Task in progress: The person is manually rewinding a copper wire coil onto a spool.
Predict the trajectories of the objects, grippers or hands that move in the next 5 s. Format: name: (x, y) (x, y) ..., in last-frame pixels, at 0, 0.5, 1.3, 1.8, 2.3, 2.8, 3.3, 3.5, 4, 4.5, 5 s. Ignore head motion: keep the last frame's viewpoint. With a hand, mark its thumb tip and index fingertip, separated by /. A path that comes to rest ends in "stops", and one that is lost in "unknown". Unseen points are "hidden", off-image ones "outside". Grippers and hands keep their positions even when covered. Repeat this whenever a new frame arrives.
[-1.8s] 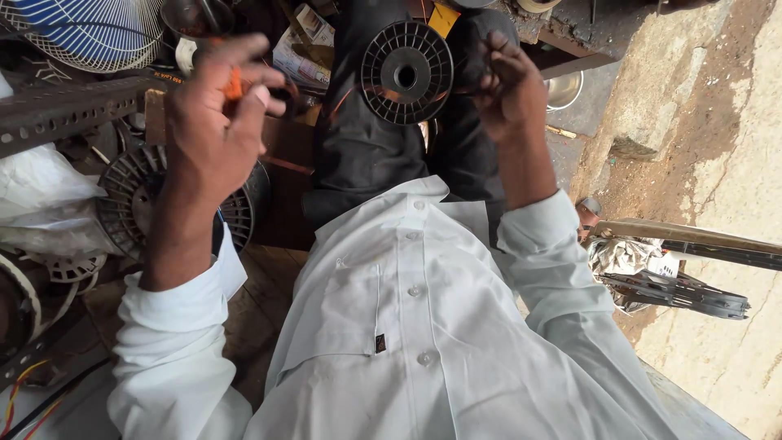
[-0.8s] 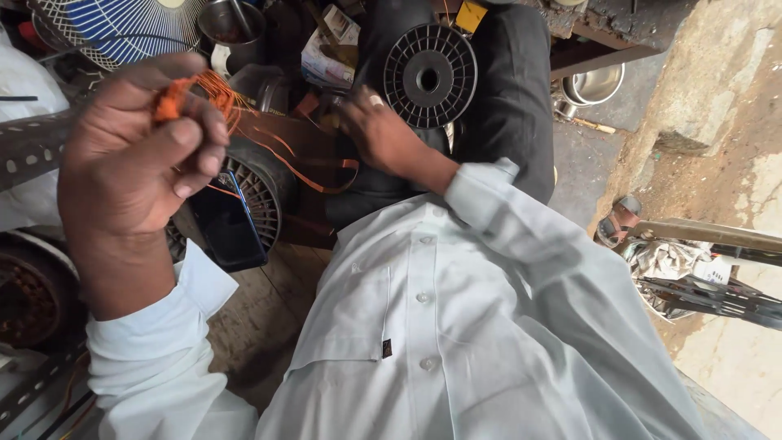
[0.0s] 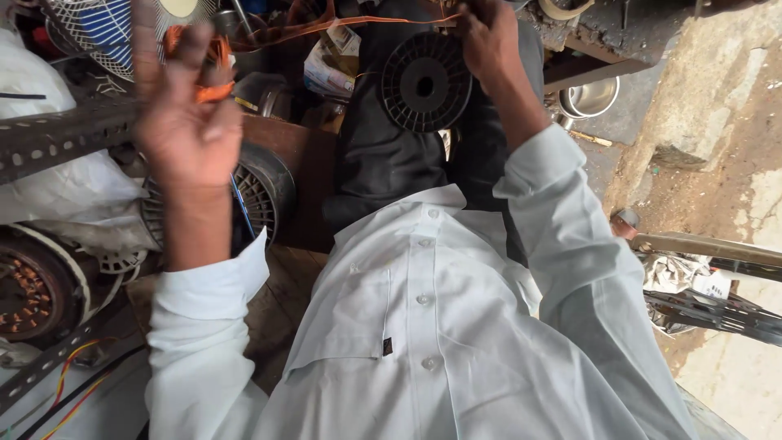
coil of orange copper wire: (202, 64) (153, 65) (291, 108) (280, 69) (328, 97) (294, 81) (312, 92) (279, 85) (254, 148) (210, 95) (322, 100)
left hand: (175, 82)/(147, 5) (169, 84)/(102, 19) (306, 128)/(313, 71) (300, 95)/(277, 22) (349, 119)/(347, 57) (310, 86)/(300, 42) (328, 106)/(312, 48) (269, 84)/(246, 18) (266, 178)/(289, 120) (222, 126)/(221, 62) (342, 102)/(348, 81)
right hand: (462, 7)/(456, 9) (331, 57)/(328, 42) (488, 77)/(482, 85) (482, 58)/(480, 63) outside/(468, 14) (437, 77)/(444, 77) (452, 44)/(455, 65) (456, 142)/(450, 142) (502, 22)/(497, 38) (498, 27)/(488, 47) (441, 173)/(439, 171)

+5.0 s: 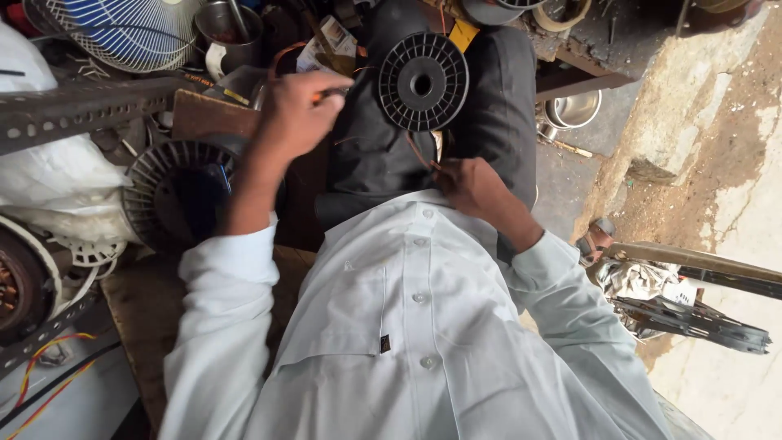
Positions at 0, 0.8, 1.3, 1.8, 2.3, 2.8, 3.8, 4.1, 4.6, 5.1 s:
coil of orange copper wire: (320, 94) hidden hidden (363, 11) (379, 33) (381, 33) (159, 72) (154, 84) (264, 67) (257, 139)
left hand: (342, 98)/(348, 76) (447, 15)/(424, 25) (408, 26)/(386, 40) (387, 31)/(365, 44) (404, 54)/(384, 64) (409, 54)/(387, 64) (170, 117)/(170, 49) (191, 115)/(195, 72) (236, 91)/(254, 34) (248, 176)/(282, 104)
right hand: (437, 174)/(435, 172) (441, 193)/(450, 194) (454, 197)/(469, 200) (451, 200)/(467, 203) (450, 203)/(467, 204) (462, 200)/(474, 201) (412, 15)/(422, 14) (394, 186)/(379, 167) (576, 87)/(550, 103) (394, 32)/(407, 33)

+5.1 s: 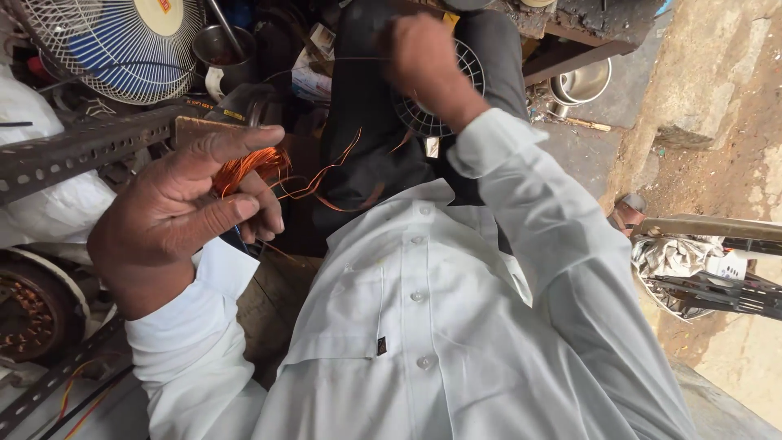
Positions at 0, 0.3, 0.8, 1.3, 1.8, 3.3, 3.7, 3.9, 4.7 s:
coil of orange copper wire: (248, 167) (171, 110) (119, 78) (252, 140) (246, 159) (217, 109) (174, 110) (178, 116) (193, 137)
black plastic ribbed spool: (440, 89) (440, 89) (440, 89) (440, 89) (440, 89) (434, 113) (421, 129) (434, 121) (414, 121)
left hand: (243, 203)/(269, 132) (176, 157)/(165, 59) (86, 80)/(73, 31) (239, 197)/(254, 128) (252, 207)/(278, 140) (207, 138)/(218, 96) (139, 145)/(156, 140) (109, 163)/(122, 140) (178, 163)/(194, 123)
right hand: (382, 44)/(396, 43) (370, 169)/(374, 161) (485, 158)/(489, 167) (519, 17)/(502, 28) (382, 182)/(381, 179) (471, 56)/(468, 60) (443, 61)/(442, 65) (457, 62)/(459, 67) (438, 69)/(443, 67)

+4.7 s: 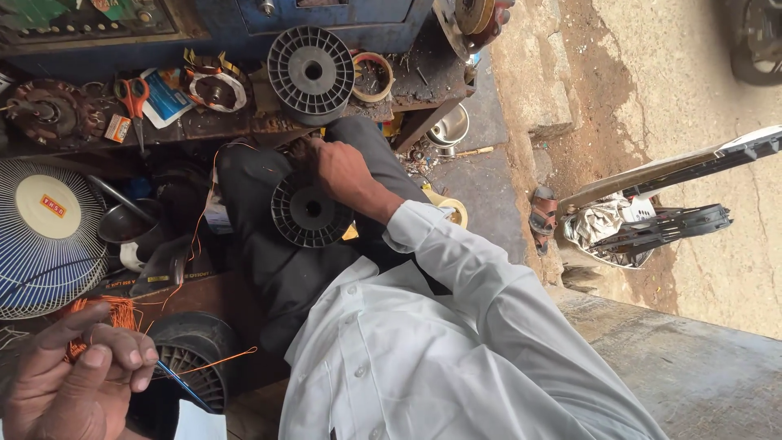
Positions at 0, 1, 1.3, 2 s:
coil of orange copper wire: (104, 323) (165, 308) (180, 309) (181, 261)
black plastic ribbed spool: (313, 208) (330, 215) (348, 203) (340, 199)
left hand: (96, 353)/(99, 310) (172, 339)/(180, 298) (184, 336)/(193, 296) (194, 263)/(173, 234)
right hand: (316, 157)/(320, 154) (296, 264)/(290, 259) (316, 256)/(307, 251) (383, 183)/(374, 174)

